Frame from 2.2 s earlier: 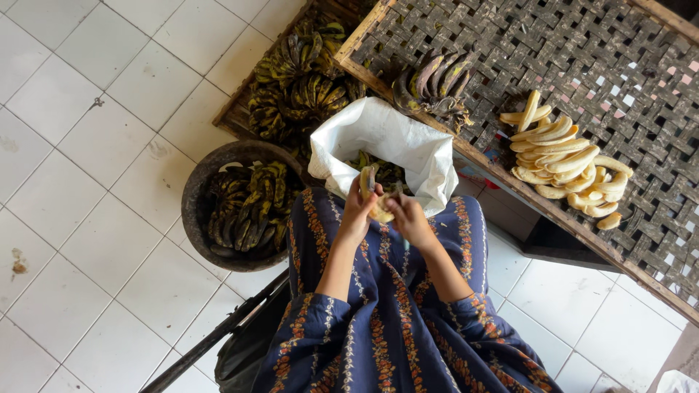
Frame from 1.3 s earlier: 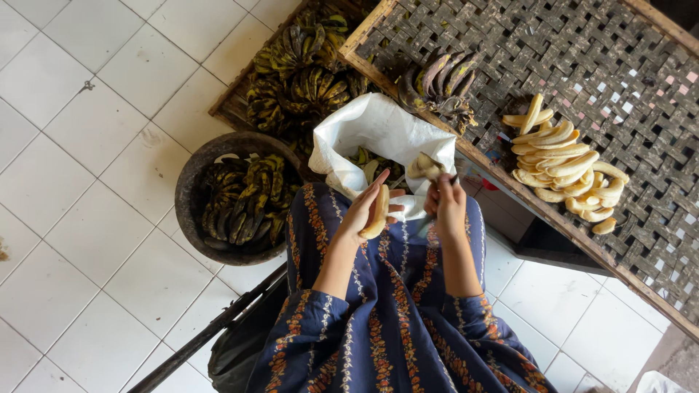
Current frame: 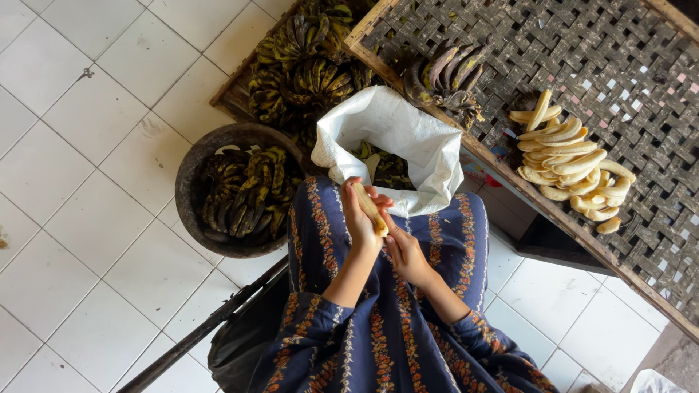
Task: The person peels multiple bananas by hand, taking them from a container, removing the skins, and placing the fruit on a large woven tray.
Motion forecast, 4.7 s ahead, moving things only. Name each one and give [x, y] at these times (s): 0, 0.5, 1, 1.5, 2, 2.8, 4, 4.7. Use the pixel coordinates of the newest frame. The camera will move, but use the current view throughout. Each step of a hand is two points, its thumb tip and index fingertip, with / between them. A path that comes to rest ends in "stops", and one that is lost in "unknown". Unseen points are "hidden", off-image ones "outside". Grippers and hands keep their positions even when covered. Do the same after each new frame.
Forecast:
small knife with pale green handle: [383, 224] [393, 217] [404, 210] hidden hidden [444, 131] [412, 189] [391, 190]
small banana: [369, 209] [386, 220] [383, 216] [578, 166] [590, 181] stops
small banana: hidden hidden hidden hidden [435, 68] [442, 68] [397, 196] [360, 182]
left hand: [348, 186]/[360, 179] [370, 193]/[382, 189] [372, 191]/[381, 190] [399, 198]/[410, 189] [397, 191]/[405, 185] [396, 189]/[406, 180] [407, 202]/[403, 185] [342, 176]/[361, 176]
right hand: [388, 236]/[385, 209] [388, 227]/[389, 192] [400, 223]/[393, 192] [560, 176]/[568, 184] [469, 122]/[474, 109] [462, 78]/[449, 86] [417, 181]/[415, 187] [388, 192]/[392, 175]

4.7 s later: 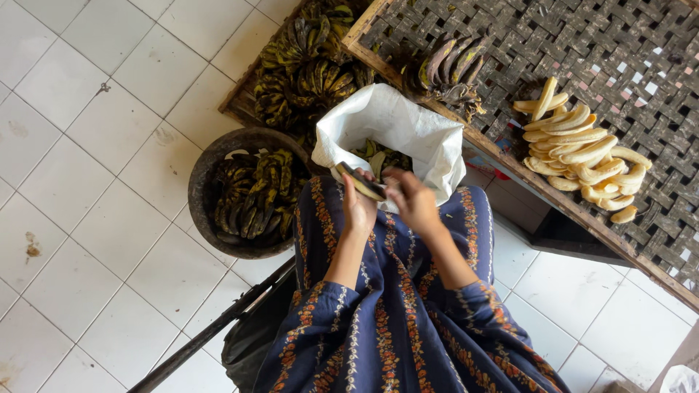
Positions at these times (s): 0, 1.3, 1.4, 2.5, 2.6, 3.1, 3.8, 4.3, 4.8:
small knife with pale green handle: [390, 189] [387, 189] [388, 192] [445, 205] [426, 183] [376, 220] [380, 221] [389, 204] [414, 224]
small banana: [362, 182] [364, 192] [370, 196] [379, 197] [373, 196] [363, 199] [366, 209] [381, 213] [385, 215]
left hand: [343, 177]/[362, 176] [364, 173]/[363, 165] [373, 179]/[370, 165] [380, 179]/[386, 167] [362, 174]/[372, 160] [347, 172]/[353, 165] [341, 186]/[354, 179] [362, 187]/[374, 185] [373, 187]/[380, 181]
right hand: [387, 191]/[390, 174] [383, 198]/[385, 202] [381, 200]/[381, 206] [437, 168]/[428, 169] [417, 183]/[428, 171] [389, 237]/[379, 214] [384, 233]/[378, 207] [383, 211]/[381, 184] [399, 212]/[388, 199]

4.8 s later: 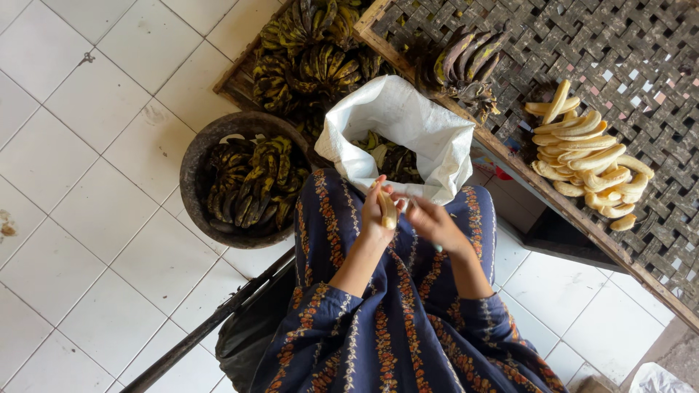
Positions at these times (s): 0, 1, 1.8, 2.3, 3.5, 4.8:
small knife with pale green handle: [421, 222] hidden [444, 88] [412, 177] [446, 203] [429, 183]
small banana: [387, 209] [606, 165] stops
small banana: hidden [439, 67] [425, 83] [370, 175] [338, 176] [379, 201]
left hand: [377, 180]/[384, 174] [405, 189]/[413, 184] [401, 186]/[409, 183] [379, 176]/[376, 164] [320, 176]/[317, 155] [376, 177]/[385, 164]
right hand: [406, 210]/[394, 195] [490, 124]/[487, 124] [433, 95]/[441, 78] [411, 190]/[409, 165] [452, 167]/[450, 152] [431, 174]/[428, 162]

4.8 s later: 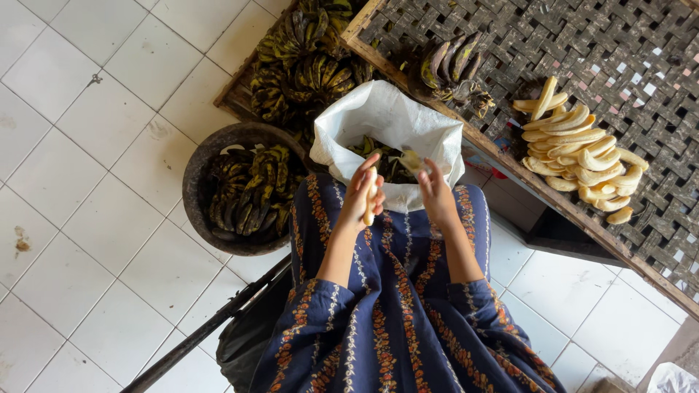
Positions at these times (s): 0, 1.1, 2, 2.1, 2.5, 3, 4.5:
small knife with pale green handle: [422, 178] [384, 217] [405, 212] [411, 200] [431, 156] [452, 110] [419, 174]
small banana: [370, 196] [368, 204] [381, 203] [395, 200] [597, 151] [603, 147] [603, 147]
small banana: hidden hidden hidden [437, 57] [437, 57] [437, 57] [386, 179]
left hand: [368, 174]/[377, 160] [349, 183]/[361, 178] [369, 181]/[378, 174] [375, 183]/[382, 175] [385, 182]/[395, 176] [389, 182]/[398, 175] [400, 187]/[391, 166]
right hand: [423, 169]/[420, 158] [381, 222]/[375, 196] [397, 220]/[392, 203] [400, 211]/[401, 199] [585, 155]/[601, 154] [447, 100]/[451, 78] [420, 183]/[420, 155]

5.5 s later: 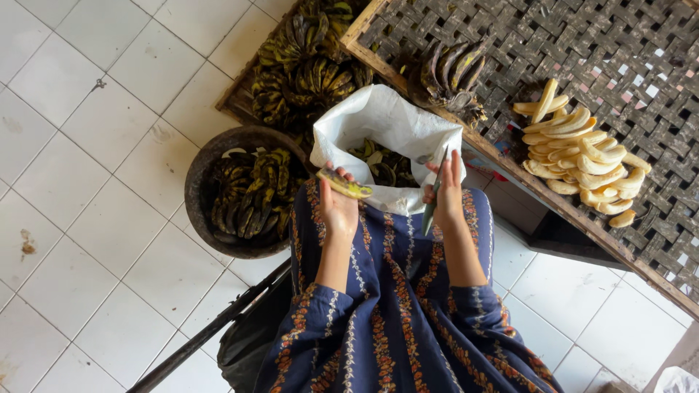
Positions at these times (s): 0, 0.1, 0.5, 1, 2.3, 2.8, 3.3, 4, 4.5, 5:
small knife with pale green handle: [435, 191] [422, 206] [384, 197] [387, 199] hidden [398, 205] [412, 194] [434, 208] [378, 207] [379, 207]
small banana: [345, 184] [352, 186] [370, 195] [376, 195] [383, 192] [380, 188] [388, 198] [373, 193] [349, 187] [365, 190]
left hand: [323, 180]/[332, 166] [328, 178]/[340, 168] [367, 187]/[362, 169] [373, 186]/[371, 170] [386, 190]/[380, 172] [374, 186]/[375, 170] [386, 189]/[389, 177] [360, 180]/[377, 181] [342, 175]/[340, 166] [370, 181]/[367, 170]
right hand: [443, 165]/[447, 153] [412, 177]/[415, 156] [387, 200]/[389, 197] [386, 207]/[390, 197] [395, 200]/[393, 203] [386, 202]/[394, 193] [407, 192]/[409, 186] [417, 195]/[412, 198] [389, 205]/[388, 187] [379, 210]/[384, 204]

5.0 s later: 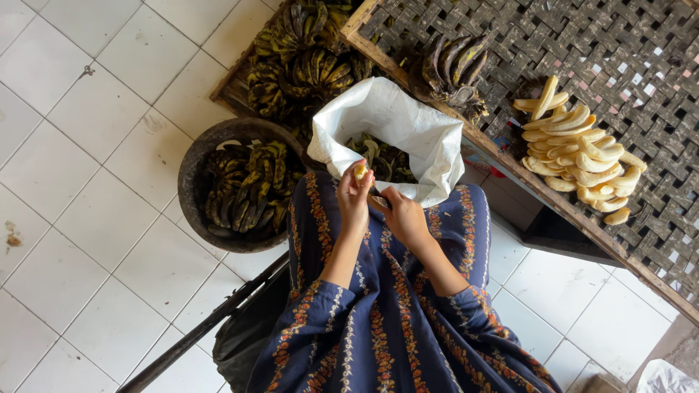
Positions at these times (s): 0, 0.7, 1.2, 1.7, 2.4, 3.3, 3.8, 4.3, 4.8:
small knife with pale green handle: [379, 201] [390, 200] [387, 220] [387, 210] [411, 179] [386, 205] [393, 198] [415, 186] [378, 223]
small banana: [365, 183] [368, 197] [366, 196] [370, 202] [370, 202] [374, 204] [375, 205] [368, 203] [361, 199]
left hand: [371, 174]/[367, 163] [360, 170]/[363, 160] [359, 170]/[366, 160] [362, 174]/[376, 173] [360, 174]/[376, 174] [359, 173]/[379, 177] [362, 173]/[382, 177] [362, 173]/[373, 171] [340, 175]/[352, 169]
right hand: [379, 203]/[384, 198] [391, 204]/[388, 183] [383, 232]/[369, 210] [383, 221]/[372, 202] [411, 187]/[409, 173] [383, 218]/[373, 192] [391, 202]/[390, 181] [411, 191]/[418, 167] [384, 234]/[376, 208]

